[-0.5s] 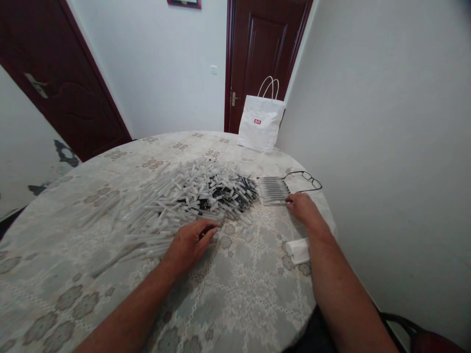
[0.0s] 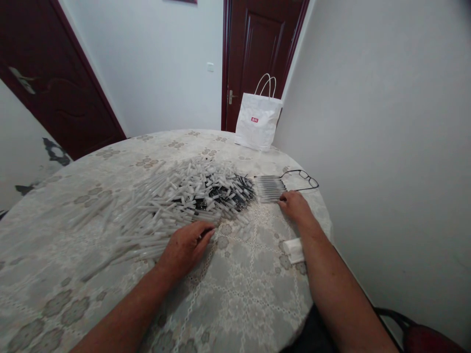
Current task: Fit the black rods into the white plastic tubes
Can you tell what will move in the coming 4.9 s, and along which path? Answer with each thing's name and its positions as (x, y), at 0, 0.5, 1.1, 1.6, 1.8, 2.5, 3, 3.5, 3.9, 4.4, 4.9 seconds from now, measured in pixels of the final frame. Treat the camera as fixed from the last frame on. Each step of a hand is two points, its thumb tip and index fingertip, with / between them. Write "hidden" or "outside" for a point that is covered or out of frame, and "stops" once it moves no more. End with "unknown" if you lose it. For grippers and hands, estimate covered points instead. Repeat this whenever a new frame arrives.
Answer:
white plastic tube: hidden hidden hidden hidden hidden (201, 234) (208, 241) (207, 242) (208, 244) (200, 236) (181, 213)
thin black rod: hidden hidden hidden (249, 207) (254, 205) (242, 211) (241, 213) (239, 218) (236, 221) (226, 225) hidden
left hand: (213, 233)/(216, 230) (210, 231)/(214, 228) (206, 243)/(211, 240) (202, 250)/(208, 246) (199, 250)/(207, 249) (210, 233)/(213, 226) (222, 244)/(223, 239) (220, 245)/(220, 237) (221, 244)/(222, 239) (213, 239)/(216, 235) (188, 216)/(193, 208)
right hand: (280, 202)/(281, 201) (282, 199)/(281, 198) (248, 211)/(247, 206) (256, 210)/(250, 203) (261, 209)/(254, 202) (241, 218)/(240, 216) (235, 221)/(238, 223) (231, 230)/(233, 227) (252, 208)/(245, 209) (236, 224)/(232, 229) (241, 218)/(236, 216)

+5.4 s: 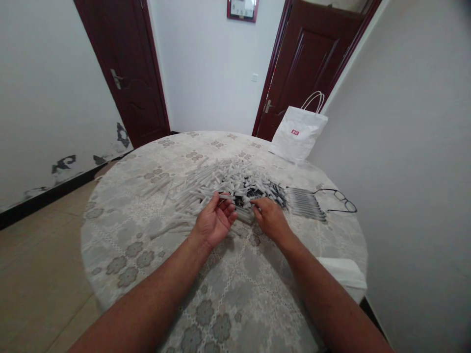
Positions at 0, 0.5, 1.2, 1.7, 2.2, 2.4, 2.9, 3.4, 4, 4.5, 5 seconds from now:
white plastic tube: (224, 198) (222, 196) (226, 199) (233, 202) (230, 202) (230, 202) (235, 204) (235, 205) (233, 205) (233, 205) (238, 206)
left hand: (217, 195)/(225, 196) (219, 194)/(227, 195) (231, 198)/(234, 199) (238, 203)/(236, 202) (239, 204)/(238, 202) (239, 204)/(239, 202) (243, 207)/(242, 204) stops
right hand: (254, 208)/(250, 203) (264, 204)/(260, 201) (266, 205)/(263, 207) (253, 211)/(248, 206) (252, 211)/(251, 209) (252, 212)/(251, 209) (258, 207)/(254, 218) (258, 209)/(255, 223) (254, 213)/(253, 210) (254, 214)/(253, 211) (258, 210)/(257, 223)

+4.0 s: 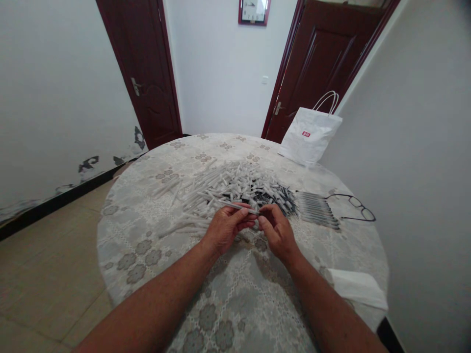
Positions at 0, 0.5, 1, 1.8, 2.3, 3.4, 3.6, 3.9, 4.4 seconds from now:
white plastic tube: (240, 208) (239, 208) (244, 210) (272, 202) (296, 214) (280, 220) (277, 220) (274, 220) (273, 221)
left hand: (250, 210)/(249, 208) (249, 211)/(249, 209) (249, 210)/(249, 208) (242, 209)/(243, 206) (250, 220)/(256, 213) (253, 221)/(253, 219) unknown
right hand: (261, 217)/(260, 214) (261, 218)/(260, 215) (265, 214)/(264, 228) (289, 207)/(286, 208) (314, 214)/(311, 211) (301, 217)/(298, 216) (299, 217)/(296, 216) (296, 219)/(293, 217) (292, 221)/(288, 218)

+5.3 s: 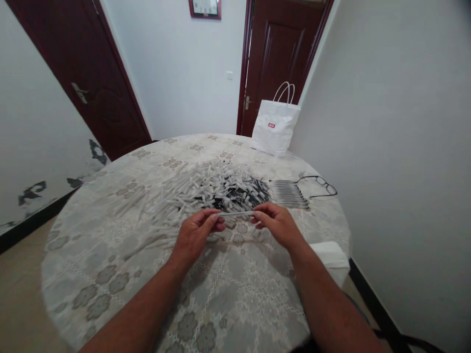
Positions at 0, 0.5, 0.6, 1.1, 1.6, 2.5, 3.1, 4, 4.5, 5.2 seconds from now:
white plastic tube: (237, 214) (276, 217) (290, 210) (288, 210) (285, 209) (285, 215) stops
white plastic tube: hidden hidden hidden hidden hidden hidden (224, 220) (215, 219) (204, 215) (207, 216)
thin black rod: hidden hidden hidden hidden hidden hidden hidden hidden (262, 203) (248, 213)
left hand: (218, 215)/(219, 213) (231, 234)/(235, 232) (231, 236)/(235, 235) (229, 235)/(232, 233) (225, 232)/(229, 230) (214, 223)/(218, 220) (215, 224)/(219, 221) (217, 216)/(220, 216) (212, 212)/(212, 215) (213, 214)/(217, 220)
right hand: (255, 214)/(254, 214) (291, 217)/(287, 216) (305, 213)/(301, 212) (303, 212)/(300, 211) (297, 208)/(296, 209) (231, 229)/(233, 224) (237, 223)/(234, 219) (230, 229)/(230, 225) (264, 206)/(263, 202) unknown

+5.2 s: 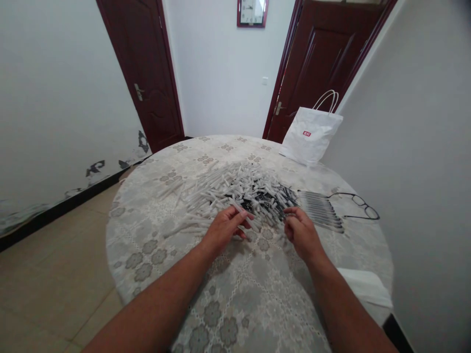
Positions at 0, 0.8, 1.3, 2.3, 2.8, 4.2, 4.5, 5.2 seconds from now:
white plastic tube: (240, 213) (248, 222) (250, 223) (254, 229) (239, 206) (245, 214) (244, 213) (247, 213)
thin black rod: (277, 218) (257, 229) (259, 230) (262, 228) (288, 211) (264, 219) hidden hidden
left hand: (247, 212)/(248, 218) (250, 216)/(253, 217) (251, 218)/(255, 221) (258, 225)/(259, 231) (236, 205)/(237, 203) (245, 213)/(249, 211) stops

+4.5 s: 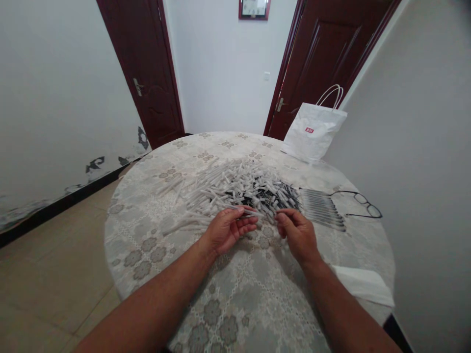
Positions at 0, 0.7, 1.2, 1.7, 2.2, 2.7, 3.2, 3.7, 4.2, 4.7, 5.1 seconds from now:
white plastic tube: (244, 211) (248, 211) (235, 200) (226, 199) (231, 199) (237, 203) (242, 206) (246, 209) stops
left hand: (244, 210)/(249, 210) (246, 211)/(250, 210) (229, 199)/(234, 198) (224, 197)/(227, 196) (228, 199)/(231, 198) (234, 202)/(238, 202) (240, 205)/(242, 205) (244, 208)/(246, 207) (245, 209)/(247, 208) stops
right hand: (279, 214)/(277, 214) (282, 215)/(280, 215) (273, 219)/(268, 215) (249, 212)/(249, 208) (250, 212)/(251, 211) (272, 216)/(271, 214) (270, 219)/(267, 216) stops

